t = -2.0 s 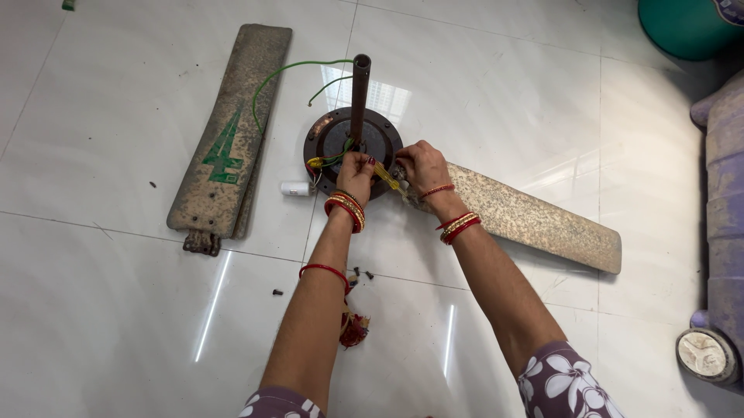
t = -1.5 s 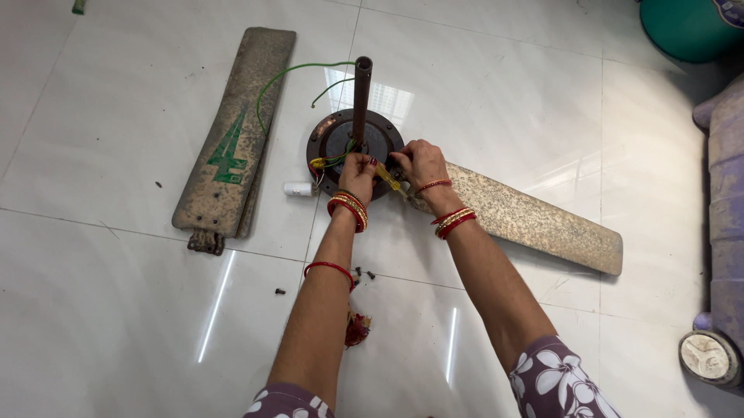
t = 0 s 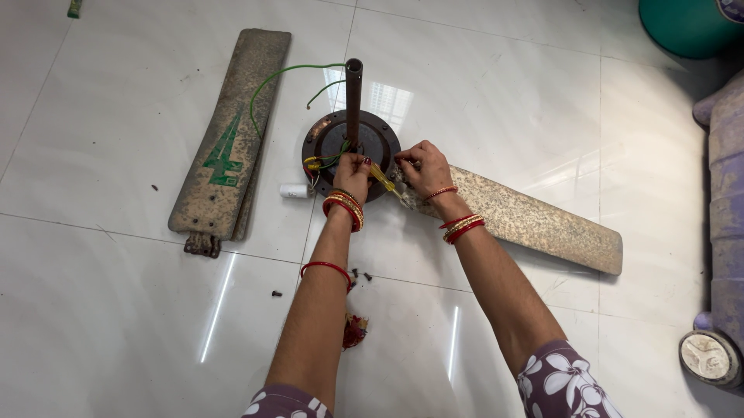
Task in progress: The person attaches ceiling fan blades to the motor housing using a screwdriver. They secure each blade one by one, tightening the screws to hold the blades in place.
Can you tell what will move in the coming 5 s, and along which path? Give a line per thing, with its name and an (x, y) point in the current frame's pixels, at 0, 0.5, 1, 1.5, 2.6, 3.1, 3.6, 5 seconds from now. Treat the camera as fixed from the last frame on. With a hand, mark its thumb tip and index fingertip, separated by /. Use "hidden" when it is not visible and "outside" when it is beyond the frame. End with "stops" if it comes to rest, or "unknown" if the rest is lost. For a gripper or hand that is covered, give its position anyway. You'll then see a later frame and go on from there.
speckled beige fan blade: (520, 219) (519, 219) (519, 220) (522, 218) (519, 219) (519, 217) (512, 217) (470, 81)
left hand: (367, 161)/(365, 160) (366, 161)/(365, 161) (365, 162)/(363, 160) (364, 161)/(362, 159) (363, 161)/(361, 159) (363, 160)/(361, 160) (364, 162)/(362, 161) (318, 165)/(304, 157)
right hand: (401, 162)/(399, 160) (402, 168)/(401, 161) (398, 166)/(402, 160) (391, 181)/(401, 176) (388, 171)/(389, 162) (392, 177)/(392, 173) (389, 178)/(397, 174) (394, 209)/(408, 181)

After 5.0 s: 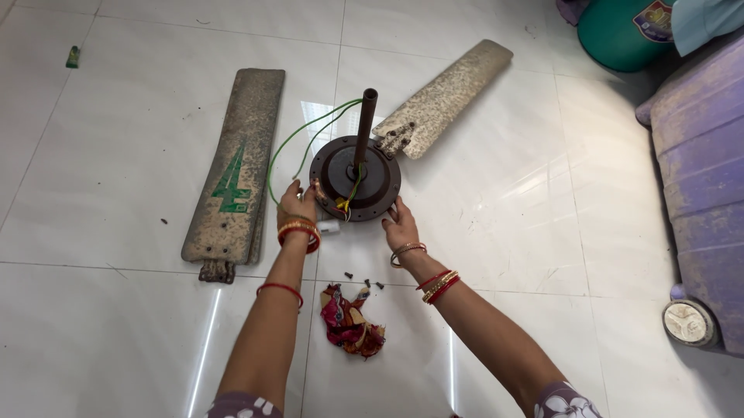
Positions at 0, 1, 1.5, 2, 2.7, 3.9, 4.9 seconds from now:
speckled beige fan blade: (446, 99) (415, 75) stops
grey fan blade with green logo: (237, 168) (237, 168) (239, 163) (181, 103) (498, 70) (505, 247) (499, 242)
left hand: (311, 186)/(297, 179) (274, 215)/(269, 203) (205, 243)/(193, 232) (199, 214)/(183, 200) (371, 164)/(380, 142) (408, 235)/(417, 236) (334, 197)/(326, 206)
right hand: (387, 223)/(397, 194) (306, 245)/(282, 235) (265, 232)/(269, 216) (251, 186)/(252, 159) (464, 145)/(471, 118) (478, 285)/(478, 280) (403, 217)/(408, 191)

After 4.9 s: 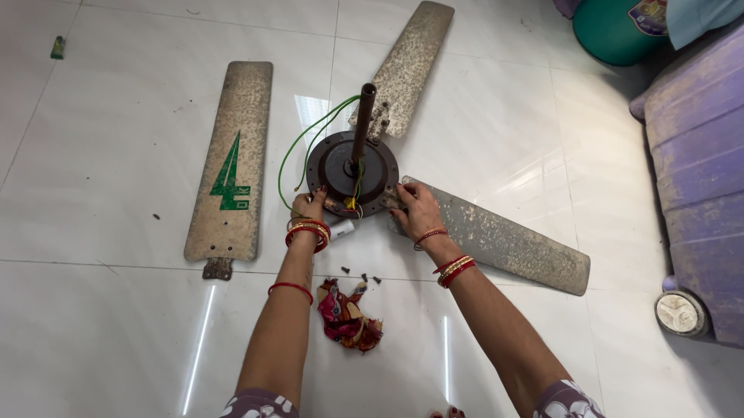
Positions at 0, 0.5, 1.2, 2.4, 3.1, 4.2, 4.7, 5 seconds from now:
speckled beige fan blade: (409, 67) (365, 59) (360, 65) stops
grey fan blade with green logo: (488, 236) (491, 239) (491, 235) (494, 239) (479, 265) stops
small dark screw: (377, 280) (377, 280) (366, 274) (398, 182) (400, 185) hidden hidden hidden
small dark screw: (364, 276) (364, 276) (349, 269) hidden hidden hidden hidden hidden
left hand: (324, 190)/(316, 200) (332, 202)/(322, 209) (346, 278)/(353, 261) (397, 219)/(391, 222) (390, 212)/(385, 218) stops
right hand: (393, 211)/(399, 185) (395, 213)/(396, 188) (376, 280)/(373, 269) (410, 191)/(401, 182) (413, 190)/(405, 185) (393, 183)/(388, 177) (393, 187)/(390, 182) (389, 185)/(395, 182)

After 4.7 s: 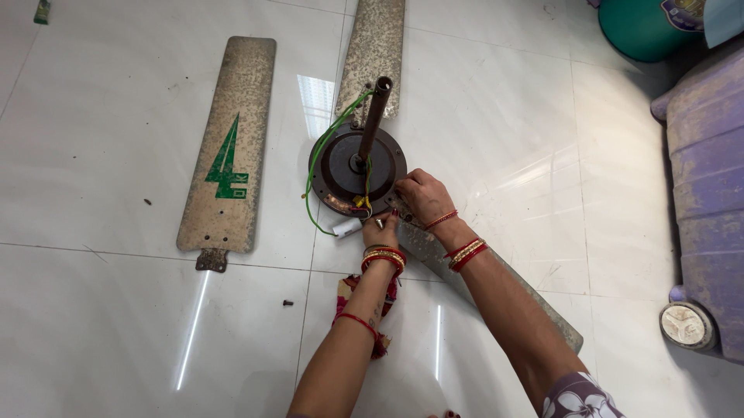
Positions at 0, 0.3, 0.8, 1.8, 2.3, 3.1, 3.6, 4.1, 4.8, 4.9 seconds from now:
grey fan blade with green logo: (491, 278) (492, 279) (492, 280) (479, 280) (477, 281) (476, 283) (497, 280) (495, 281) (481, 285) (496, 274)
right hand: (402, 189)/(399, 183) (399, 186)/(405, 183) (393, 182)/(411, 181) (411, 190)/(407, 184) (407, 189)/(404, 182) (402, 189)/(402, 186) (402, 188)/(410, 186) (404, 190)/(402, 185) (404, 207)/(400, 193) (398, 222)/(392, 204)

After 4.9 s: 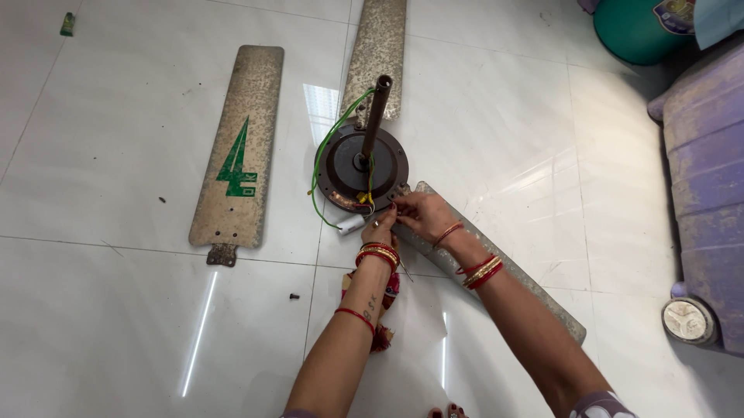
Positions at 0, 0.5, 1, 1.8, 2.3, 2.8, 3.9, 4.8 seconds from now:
left hand: (394, 206)/(392, 215) (391, 210)/(389, 221) (396, 224)/(395, 226) (399, 223)/(398, 227) (397, 226)/(392, 228) (395, 229)/(386, 228) (398, 223)/(395, 223) (398, 223)/(397, 222)
right hand: (401, 218)/(395, 200) (406, 211)/(403, 201) (398, 198)/(396, 191) (398, 199)/(395, 196) (388, 197)/(397, 196) (413, 186)/(410, 181) (405, 187)/(406, 183) (394, 196)/(396, 190)

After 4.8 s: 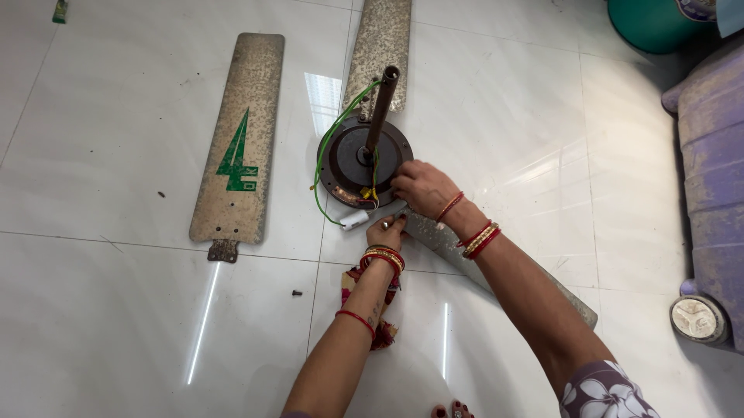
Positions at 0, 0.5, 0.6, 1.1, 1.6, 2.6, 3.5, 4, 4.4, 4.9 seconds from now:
grey fan blade with green logo: (494, 264) (509, 283) (510, 302) stops
yellow screwdriver: (386, 225) (368, 230) (366, 216) (397, 164) (406, 177) (407, 181) (410, 179) stops
left hand: (403, 217)/(401, 217) (380, 223)/(379, 222) (378, 206)/(377, 205) (422, 163)/(405, 137) (415, 182)/(410, 171) (413, 179)/(414, 172) (414, 178)/(415, 170) (409, 179)/(412, 173) (410, 185)/(418, 168) (408, 178)/(413, 162)
right hand: (397, 191)/(400, 185) (396, 187)/(405, 184) (399, 195)/(397, 189) (400, 190)/(401, 188) (403, 195)/(405, 186) (402, 193)/(405, 184) (400, 190)/(406, 180) (408, 186)/(409, 166) stops

